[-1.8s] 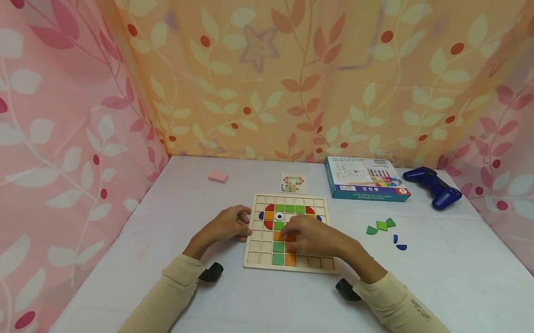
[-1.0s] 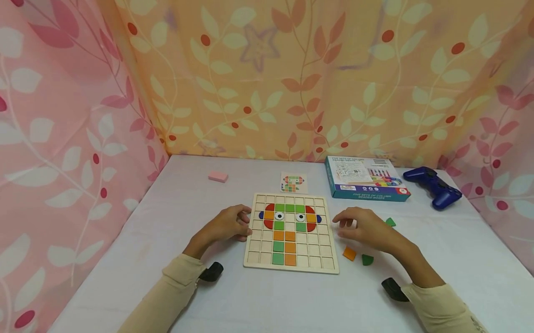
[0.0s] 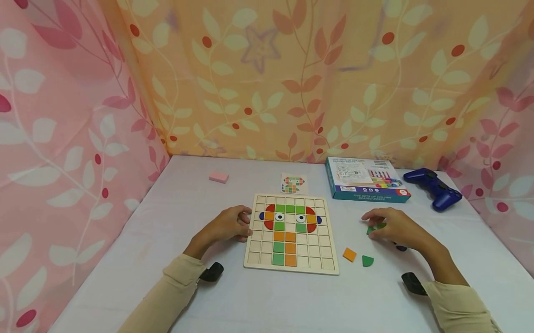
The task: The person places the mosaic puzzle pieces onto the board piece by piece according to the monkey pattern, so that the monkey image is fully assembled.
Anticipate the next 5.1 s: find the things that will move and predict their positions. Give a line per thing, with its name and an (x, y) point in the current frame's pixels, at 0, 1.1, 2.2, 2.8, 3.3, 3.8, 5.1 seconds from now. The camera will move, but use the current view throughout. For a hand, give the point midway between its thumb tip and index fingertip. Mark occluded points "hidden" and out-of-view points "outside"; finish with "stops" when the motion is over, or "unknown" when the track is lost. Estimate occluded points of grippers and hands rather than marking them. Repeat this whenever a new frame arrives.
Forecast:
green quarter-circle tile: (370, 229) (370, 229) (337, 237) (314, 240) (302, 246) stops
right hand: (365, 231) (368, 231) (336, 239) (312, 243) (299, 249) (298, 251) (355, 221)

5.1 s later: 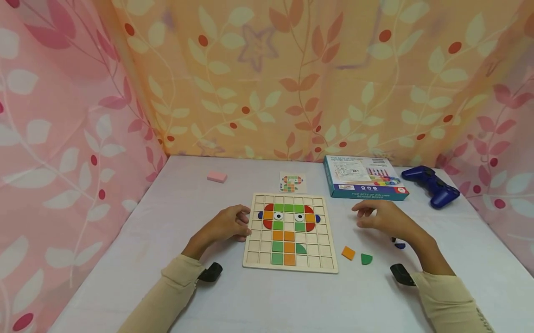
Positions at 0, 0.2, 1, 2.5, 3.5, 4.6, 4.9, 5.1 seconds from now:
light green square tile: hidden hidden (383, 225) (334, 225) (284, 241) (265, 245) stops
right hand: (354, 219) (363, 220) (378, 228) (331, 228) (280, 245) (261, 249) (263, 248) (268, 243)

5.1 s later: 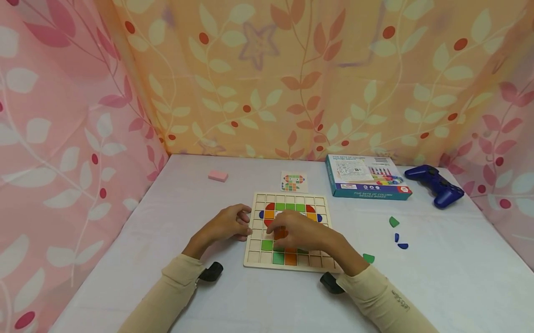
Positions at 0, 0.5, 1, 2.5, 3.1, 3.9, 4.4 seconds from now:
green quarter-circle tile: (394, 222) (394, 222) hidden (395, 221) (388, 220) (344, 217) (320, 217)
right hand: (269, 243) (295, 226) (331, 213) (394, 223) (390, 223) (343, 219) (318, 220)

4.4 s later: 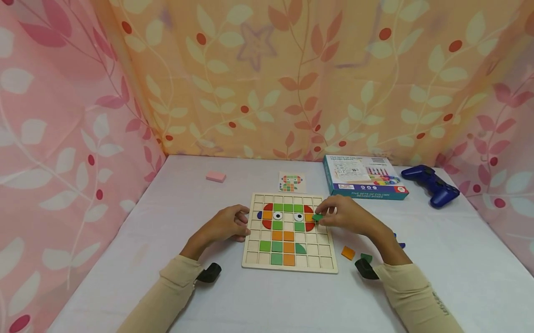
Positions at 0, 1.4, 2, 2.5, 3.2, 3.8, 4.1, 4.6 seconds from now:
green quarter-circle tile: (318, 217) (269, 233) stops
right hand: (316, 220) (266, 236) (263, 237) (265, 236) (300, 234) (331, 245) (338, 249) (345, 257)

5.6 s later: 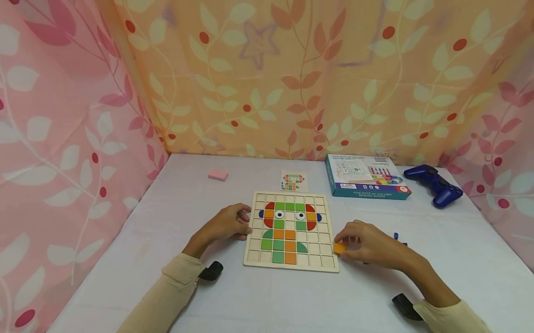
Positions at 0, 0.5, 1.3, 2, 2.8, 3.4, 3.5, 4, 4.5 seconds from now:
orange square tile: (340, 248) (312, 242) (277, 249) (267, 253) stops
right hand: (336, 253) (310, 247) (272, 252) (263, 258) (276, 254) (319, 252) (325, 253) (347, 256) (360, 260)

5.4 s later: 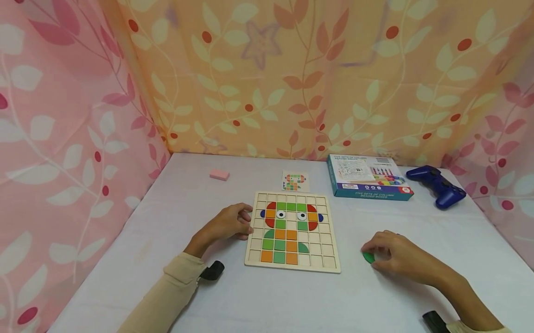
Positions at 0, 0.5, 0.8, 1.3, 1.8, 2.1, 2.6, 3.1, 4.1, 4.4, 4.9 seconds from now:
green quarter-circle tile: (369, 257) (354, 253) (334, 251) (307, 249) (283, 250) (269, 251) (256, 255) stops
right hand: (365, 262) (349, 257) (332, 255) (304, 254) (279, 255) (266, 257) (253, 260) (250, 260) (256, 255) (277, 244) (332, 229)

